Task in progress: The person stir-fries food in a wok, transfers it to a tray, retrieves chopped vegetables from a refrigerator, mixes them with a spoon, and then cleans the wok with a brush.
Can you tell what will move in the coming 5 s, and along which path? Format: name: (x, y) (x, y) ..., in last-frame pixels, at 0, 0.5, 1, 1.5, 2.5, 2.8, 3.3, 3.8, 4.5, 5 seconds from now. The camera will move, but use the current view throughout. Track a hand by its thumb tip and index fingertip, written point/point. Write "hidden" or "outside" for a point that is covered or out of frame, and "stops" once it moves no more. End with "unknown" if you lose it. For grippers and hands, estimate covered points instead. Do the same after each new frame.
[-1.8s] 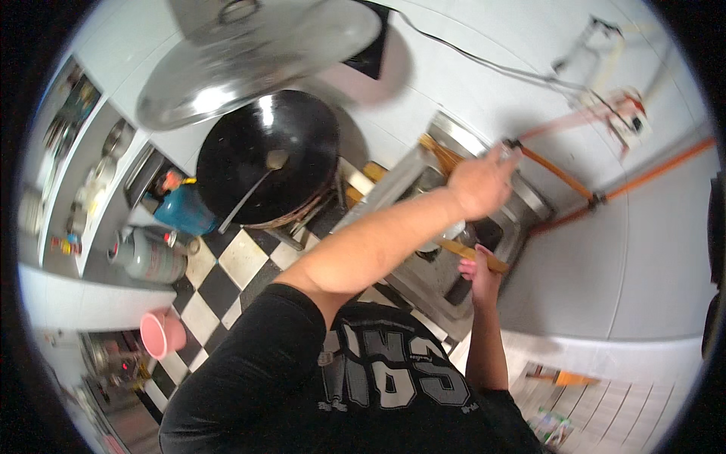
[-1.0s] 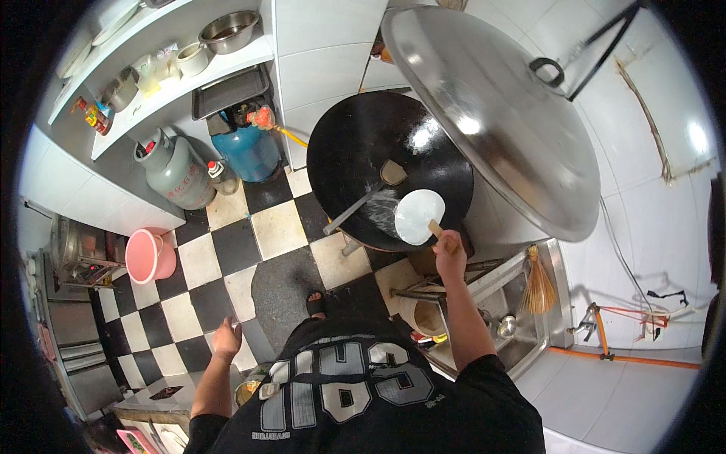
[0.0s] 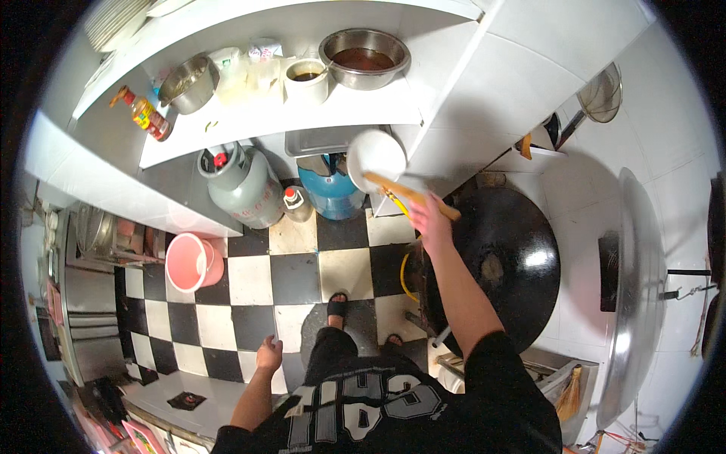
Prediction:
white water scoop with wooden handle: (383, 168) (358, 132) stops
bamboo wok brush: (569, 397) (570, 398) (571, 399) (549, 371) (474, 286) (473, 286) (499, 291) (502, 291) (464, 257) (485, 230)
long-handled metal spatula: (445, 335) (445, 335) (455, 343) (464, 351) (465, 307) (464, 303) (467, 301) (457, 297) (444, 259) (446, 254)
left hand: (282, 344)/(273, 338) (332, 315)/(331, 310) (409, 314)/(397, 317) (452, 328)/(446, 336) (429, 337)/(424, 348) (424, 337)/(418, 347) (421, 336)/(413, 347) (389, 322)/(386, 312) (372, 316)/(371, 302) (372, 325)/(370, 310)
right hand: (424, 198)/(421, 194) (450, 273)/(442, 270) (568, 372)/(564, 369) (555, 372)/(550, 371) (479, 305)/(486, 297) (472, 308)/(477, 297) (473, 316)/(478, 305) (501, 312)/(503, 303) (452, 286)/(454, 283) (466, 242)/(459, 245)

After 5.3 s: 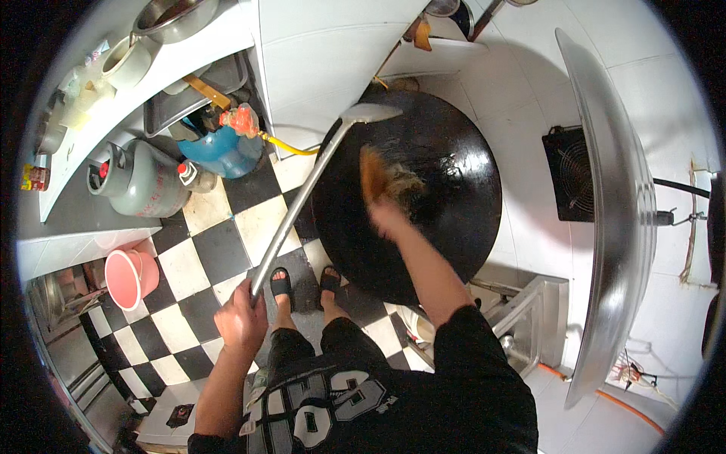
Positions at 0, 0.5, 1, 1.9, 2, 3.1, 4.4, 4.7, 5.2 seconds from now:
bamboo wok brush: (373, 178) (397, 208) (463, 180) (405, 225) (400, 233) (371, 261) (422, 204) (447, 294) (533, 390)
long-handled metal spatula: (304, 193) (303, 194) (311, 203) (286, 188) (287, 186) (274, 201) (303, 221) (368, 225) (498, 349)
left hand: (257, 297)/(246, 282) (261, 292)/(251, 281) (271, 299)/(260, 285) (253, 295)/(242, 284) (254, 295)/(244, 285) (248, 303)/(238, 292) (260, 322)/(249, 309) (280, 310)/(276, 296) (454, 363)/(445, 363)
right hand: (376, 201)/(379, 203) (389, 238)/(400, 224) (457, 209)/(468, 196) (403, 255)/(410, 240) (398, 265)/(405, 249) (384, 298)/(391, 275) (425, 235)/(437, 220) (429, 293)/(440, 278) (498, 382)/(494, 376)

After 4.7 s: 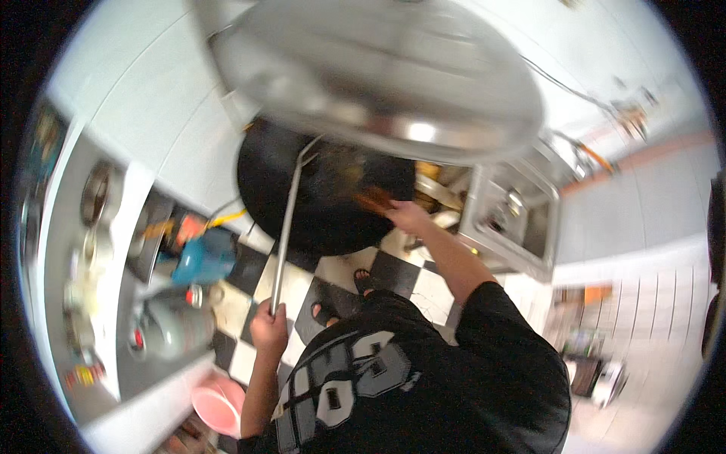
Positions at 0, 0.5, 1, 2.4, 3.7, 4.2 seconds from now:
white water scoop with wooden handle: (150, 232) (150, 232) (150, 232) (150, 232) (346, 145) (332, 184)
bamboo wok brush: (375, 202) (548, 209) (565, 208) (487, 149) hidden hidden
long-handled metal spatula: (289, 210) (479, 206) (496, 217) hidden hidden hidden
left hand: (283, 308)/(277, 303) (446, 246)/(440, 252) (487, 240)/(469, 236) (177, 240)/(188, 241) (322, 331)/(311, 333) (319, 369)/(317, 369)
right hand: (385, 216)/(389, 200) (521, 232)/(514, 231) (540, 225)/(529, 226) (414, 230)/(413, 232) (352, 158)/(350, 152) (336, 208)/(337, 202)

